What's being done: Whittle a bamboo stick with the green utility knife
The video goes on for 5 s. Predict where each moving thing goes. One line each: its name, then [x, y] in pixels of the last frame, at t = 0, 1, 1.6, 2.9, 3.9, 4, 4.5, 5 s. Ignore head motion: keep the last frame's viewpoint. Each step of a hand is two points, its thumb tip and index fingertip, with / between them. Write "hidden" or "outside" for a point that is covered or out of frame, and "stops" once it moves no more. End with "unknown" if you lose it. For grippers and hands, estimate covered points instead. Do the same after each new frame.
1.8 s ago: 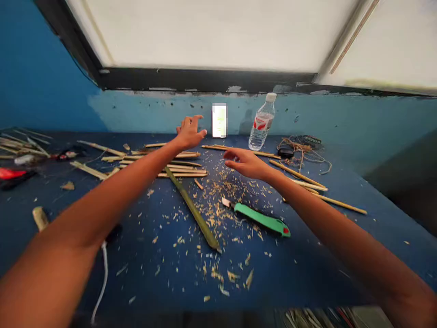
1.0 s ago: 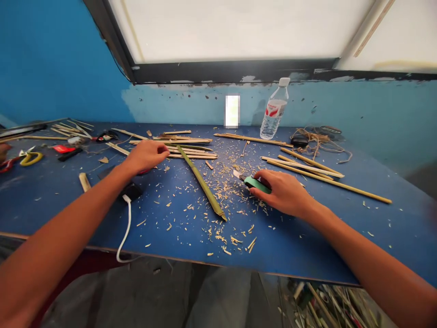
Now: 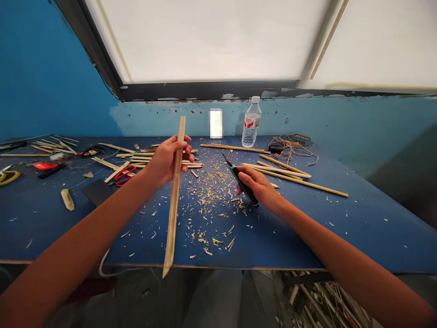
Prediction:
green utility knife: [242, 184] [236, 195] [226, 209] [220, 203] [224, 207] stops
flat green-backed bamboo stick: [175, 196] [194, 239] [195, 236] [193, 231] [195, 232] [195, 231] [196, 232] [195, 235]
left hand: [189, 141]/[192, 141] [213, 203]/[213, 205] [216, 203]/[208, 214] [216, 194]/[202, 208] [210, 199]/[210, 211] [210, 201]/[209, 212] [211, 197]/[208, 213] [214, 197]/[212, 217]
right hand: [237, 174]/[231, 175] [228, 202]/[225, 188] [222, 212]/[216, 198] [215, 203]/[215, 193] [217, 208]/[215, 202] [216, 208]/[215, 206] [216, 205]/[214, 200] [218, 207]/[215, 198]

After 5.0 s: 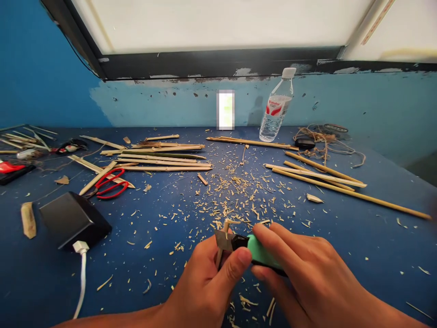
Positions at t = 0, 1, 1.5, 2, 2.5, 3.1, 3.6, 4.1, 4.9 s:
green utility knife: [261, 251] [277, 233] [266, 242] [265, 247] [260, 255] [255, 238] [271, 232] [265, 257] [262, 261]
flat green-backed bamboo stick: [212, 287] [216, 294] [222, 284] [219, 283] [217, 282] [211, 279] [205, 284] [211, 283] [207, 291]
left hand: [250, 242]/[243, 270] [233, 239]/[236, 267] [230, 255]/[240, 254] [252, 258]/[245, 232] [256, 257]/[245, 273] [249, 226]/[236, 250] [218, 231]/[225, 263] [253, 283]/[238, 279] [262, 261]/[240, 277]
right hand: [259, 265]/[248, 239] [271, 244]/[259, 223] [263, 254]/[251, 228] [263, 260]/[247, 231] [262, 266]/[252, 252] [252, 247]/[246, 221] [264, 247]/[254, 222] [262, 276]/[249, 244] [258, 277]/[246, 243]

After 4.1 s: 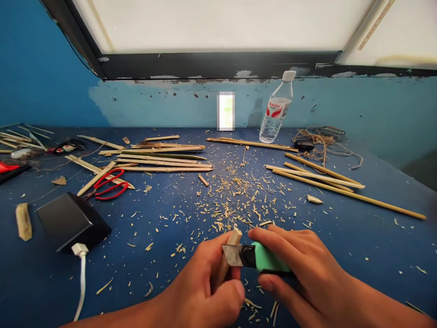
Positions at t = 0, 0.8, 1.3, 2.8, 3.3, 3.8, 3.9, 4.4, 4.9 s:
green utility knife: [270, 258] [266, 261] [303, 171] hidden outside [305, 114] [305, 174] [284, 281] [274, 221]
flat green-backed bamboo stick: [216, 284] [213, 292] outside hidden [306, 29] [292, 161] [315, 250] [218, 292] [214, 286]
left hand: [260, 284]/[243, 280] [268, 262]/[246, 279] [267, 251]/[233, 281] unknown
right hand: [268, 277]/[253, 245] [263, 278]/[250, 244] [282, 190]/[286, 192] unknown

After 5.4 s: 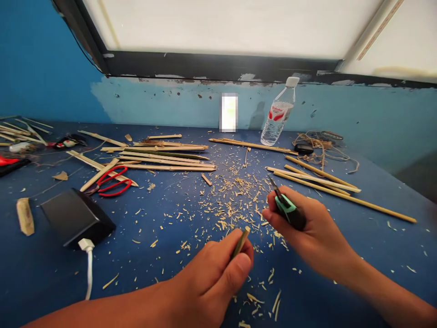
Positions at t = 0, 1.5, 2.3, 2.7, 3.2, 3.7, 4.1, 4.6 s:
green utility knife: [287, 208] [261, 241] [259, 250] [262, 255] [264, 249] [263, 239] [263, 232] [265, 237]
flat green-backed bamboo stick: [223, 279] [218, 278] [216, 282] [221, 287] [224, 289] [221, 281] [213, 272] [211, 274]
left hand: [255, 251]/[248, 273] [255, 239]/[244, 261] [269, 260]/[242, 269] [262, 255]/[240, 286] [262, 253]/[246, 284] [265, 237]/[238, 271] [259, 227]/[244, 255] [255, 226]/[242, 252]
right hand: [263, 209]/[271, 216] [265, 238]/[259, 240] [259, 256]/[253, 252] [262, 257]/[260, 257] [263, 250]/[260, 248] [259, 234]/[258, 236] [253, 241]/[250, 221] [251, 246]/[250, 218]

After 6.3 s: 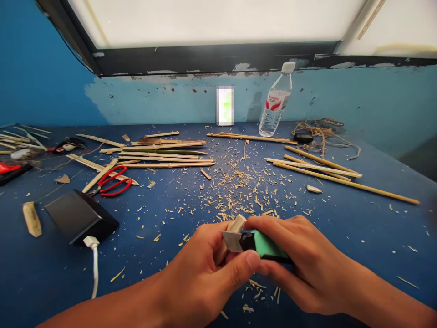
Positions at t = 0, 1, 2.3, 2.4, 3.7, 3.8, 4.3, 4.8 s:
green utility knife: [267, 246] [254, 229] [263, 244] [264, 245] [268, 250] [267, 250] [266, 248] [262, 239]
flat green-backed bamboo stick: [212, 269] [212, 264] [216, 270] [217, 270] [219, 278] [218, 278] [218, 273] [217, 269]
left hand: [272, 255]/[251, 266] [246, 223]/[224, 248] [268, 243]/[253, 267] [265, 245]/[245, 270] [269, 262]/[245, 274] [268, 258]/[247, 269] [257, 246]/[246, 266] [257, 231]/[240, 264]
right hand: [254, 265]/[247, 241] [249, 224]/[249, 211] [257, 256]/[262, 264] [256, 257]/[261, 265] [265, 259]/[262, 280] [261, 264]/[258, 280] [257, 262]/[259, 267] [253, 251]/[245, 229]

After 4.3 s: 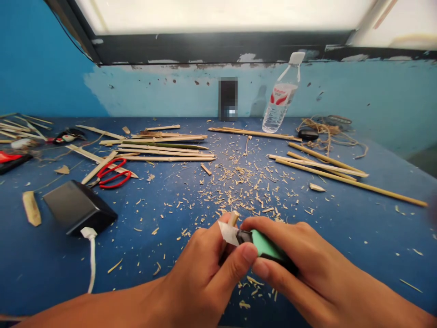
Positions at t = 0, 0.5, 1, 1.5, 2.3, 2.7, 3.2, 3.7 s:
green utility knife: [265, 247] [261, 237] [280, 200] [271, 237] [267, 243] [268, 247] [259, 229] [284, 190]
flat green-backed bamboo stick: [214, 271] [214, 266] [211, 271] [215, 269] [218, 269] [219, 271] [215, 261] [217, 273]
left hand: [256, 245]/[244, 264] [257, 229]/[237, 261] [245, 227]/[226, 260] [238, 234]/[235, 260] [250, 239]/[256, 252] [248, 236]/[253, 254] [246, 216]/[237, 243] [235, 218]/[237, 245]
right hand: [255, 260]/[257, 265] [251, 249]/[244, 226] [261, 208]/[262, 200] [257, 247]/[251, 225] [255, 258]/[260, 255] [257, 256]/[251, 242] [249, 238]/[249, 220] [268, 188]/[270, 191]

